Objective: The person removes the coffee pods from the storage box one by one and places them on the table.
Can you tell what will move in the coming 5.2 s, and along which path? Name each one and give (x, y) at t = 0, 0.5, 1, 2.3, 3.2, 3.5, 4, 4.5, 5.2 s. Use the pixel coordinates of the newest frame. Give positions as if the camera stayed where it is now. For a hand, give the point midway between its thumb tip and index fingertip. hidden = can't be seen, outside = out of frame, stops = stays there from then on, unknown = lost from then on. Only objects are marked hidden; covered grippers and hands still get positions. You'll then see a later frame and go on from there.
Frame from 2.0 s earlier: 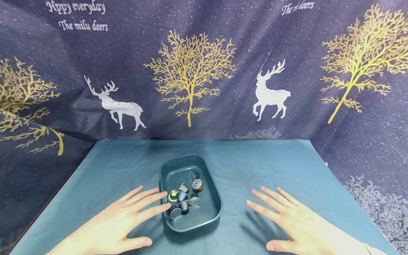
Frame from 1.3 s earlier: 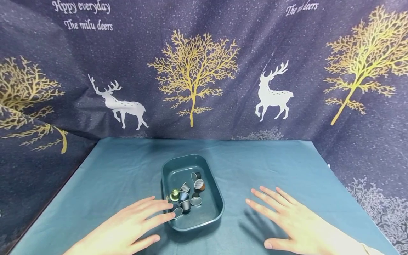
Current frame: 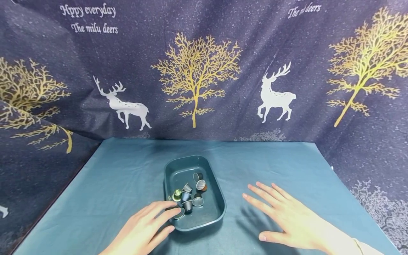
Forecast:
teal plastic storage box: (194, 193) (194, 193) (194, 193) (194, 193) (195, 194) (192, 196) (190, 197) (187, 198) (187, 198)
left hand: (177, 221) (175, 210) (170, 204) (171, 212) (168, 211) (165, 212) (162, 213) (159, 213) (158, 216)
right hand: (251, 216) (249, 214) (243, 205) (237, 203) (236, 204) (235, 205) (231, 206) (229, 207) (226, 206)

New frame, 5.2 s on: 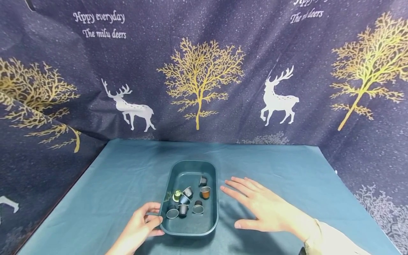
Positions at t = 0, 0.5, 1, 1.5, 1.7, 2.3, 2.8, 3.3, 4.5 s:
left hand: (161, 215) (159, 215) (155, 214) (155, 211) stops
right hand: (228, 207) (226, 207) (226, 208) (220, 202) (217, 200) (210, 193) (203, 185) (194, 180) (172, 180)

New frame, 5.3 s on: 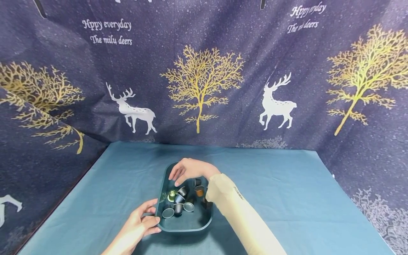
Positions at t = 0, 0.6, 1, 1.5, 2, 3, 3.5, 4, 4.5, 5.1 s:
green coffee pod: (172, 196) (172, 196) (171, 197) (172, 196) (172, 193) (172, 184) (177, 180) (182, 174) (190, 168) (197, 168)
right hand: (171, 183) (169, 193) (169, 196) (170, 197) (171, 193) (172, 184) (178, 182) (182, 175) (187, 167) (196, 167)

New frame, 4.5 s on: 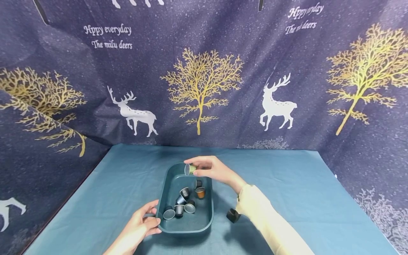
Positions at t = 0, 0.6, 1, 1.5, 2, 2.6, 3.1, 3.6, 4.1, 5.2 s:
green coffee pod: (190, 169) (198, 169) (200, 168) (204, 168) (211, 168) (221, 167) (225, 169) (224, 175) stops
right hand: (188, 168) (197, 168) (199, 167) (203, 169) (209, 169) (219, 168) (223, 170) (222, 177) (222, 180) (222, 181)

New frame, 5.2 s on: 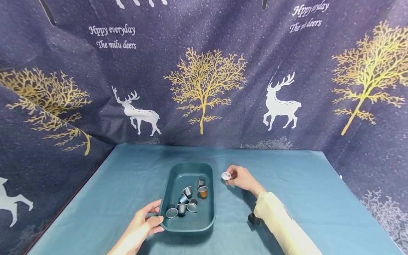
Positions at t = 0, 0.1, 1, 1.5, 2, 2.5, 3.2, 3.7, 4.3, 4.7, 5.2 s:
right hand: (225, 181) (225, 181) (225, 181) (225, 180) (224, 175) (224, 175) (224, 175) (226, 173) (227, 166) (222, 163) (212, 160)

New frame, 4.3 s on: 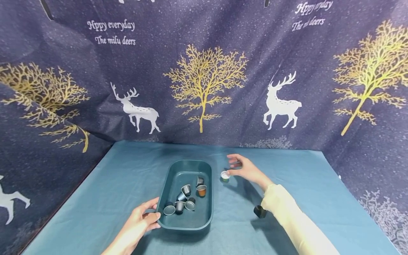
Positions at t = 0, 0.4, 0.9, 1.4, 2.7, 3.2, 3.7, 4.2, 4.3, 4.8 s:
right hand: (226, 165) (222, 162) (212, 159) (201, 163) (171, 185) (165, 197) (167, 204) (168, 209) stops

